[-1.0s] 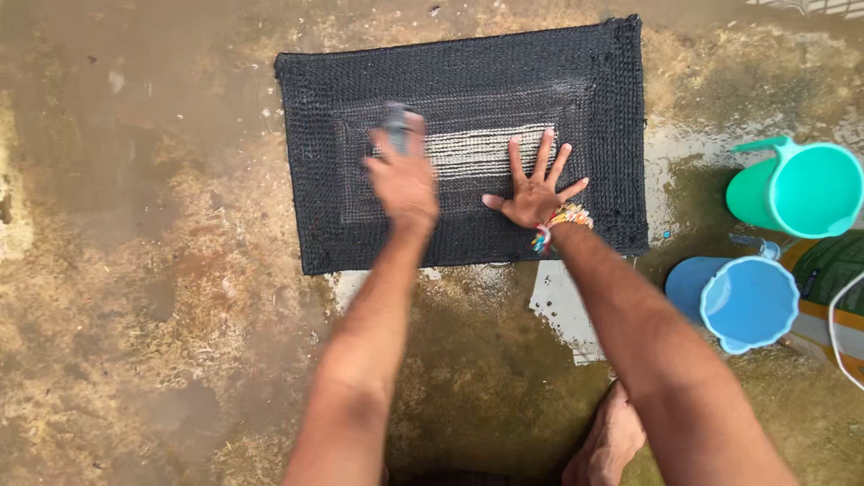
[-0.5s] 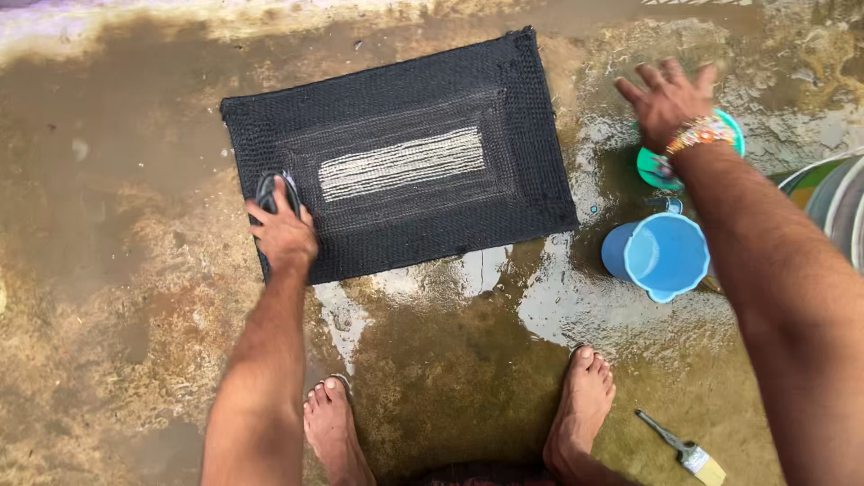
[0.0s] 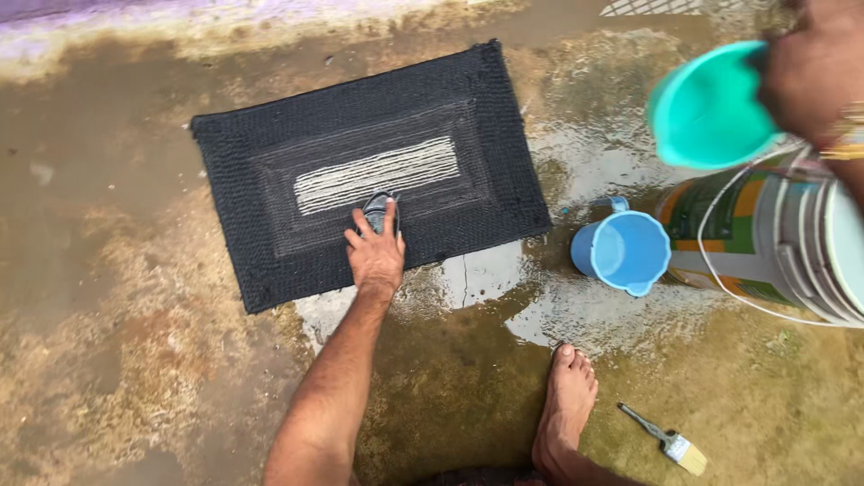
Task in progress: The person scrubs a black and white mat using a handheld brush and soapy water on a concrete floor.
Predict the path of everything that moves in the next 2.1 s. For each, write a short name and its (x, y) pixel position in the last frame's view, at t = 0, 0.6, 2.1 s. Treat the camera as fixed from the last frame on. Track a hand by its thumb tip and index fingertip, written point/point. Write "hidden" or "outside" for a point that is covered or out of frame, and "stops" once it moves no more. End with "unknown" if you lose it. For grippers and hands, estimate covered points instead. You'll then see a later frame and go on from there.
black scrub brush: (379, 213) (383, 217) (419, 285)
green plastic mug: (713, 105) hidden (485, 164)
left hand: (401, 237)/(389, 201) (401, 239)/(389, 202) (420, 212)/(397, 179)
right hand: (618, 266)/(605, 269) (577, 354)/(574, 353) (515, 158)/(540, 151)

